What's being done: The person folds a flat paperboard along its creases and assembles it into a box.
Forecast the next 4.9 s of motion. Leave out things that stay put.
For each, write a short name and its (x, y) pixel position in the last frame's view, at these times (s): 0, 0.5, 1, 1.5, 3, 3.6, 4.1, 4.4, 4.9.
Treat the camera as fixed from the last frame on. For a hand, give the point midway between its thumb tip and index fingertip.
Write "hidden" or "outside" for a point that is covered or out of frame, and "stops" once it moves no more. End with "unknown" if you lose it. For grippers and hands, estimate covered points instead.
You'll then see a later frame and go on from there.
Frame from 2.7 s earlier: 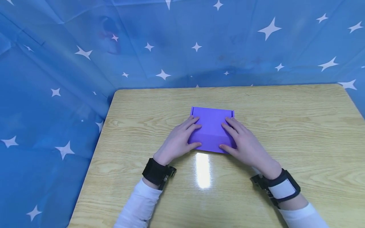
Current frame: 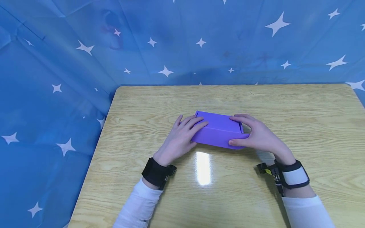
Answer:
left hand: (201, 131) (199, 131) (198, 131) (197, 128) (185, 122) (185, 121) (186, 120) (188, 120) (190, 122)
right hand: (228, 130) (225, 135) (228, 135) (231, 133) (247, 128) (248, 126) (247, 126) (245, 127) (240, 128)

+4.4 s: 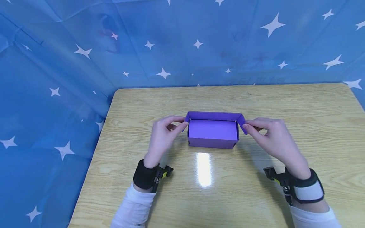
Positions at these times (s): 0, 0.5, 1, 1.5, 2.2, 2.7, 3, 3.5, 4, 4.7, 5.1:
left hand: (186, 121) (188, 123) (188, 123) (189, 124) (189, 125) (189, 124) (191, 124) (194, 129) stops
right hand: (242, 127) (238, 128) (237, 128) (237, 127) (237, 128) (237, 129) (237, 129) (237, 129) (233, 123) (225, 130) (225, 132)

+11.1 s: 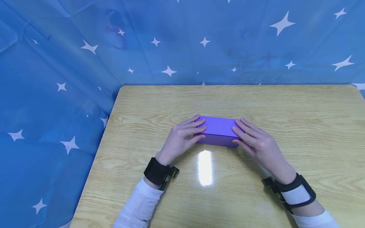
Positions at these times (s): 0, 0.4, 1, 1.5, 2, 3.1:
purple paperboard box: (218, 131) (219, 130) (219, 129) (222, 127) (222, 126) (218, 119)
left hand: (204, 132) (201, 119) (202, 118) (206, 120) (209, 127) (205, 122)
right hand: (232, 135) (232, 129) (233, 120) (234, 122) (232, 128) (231, 122)

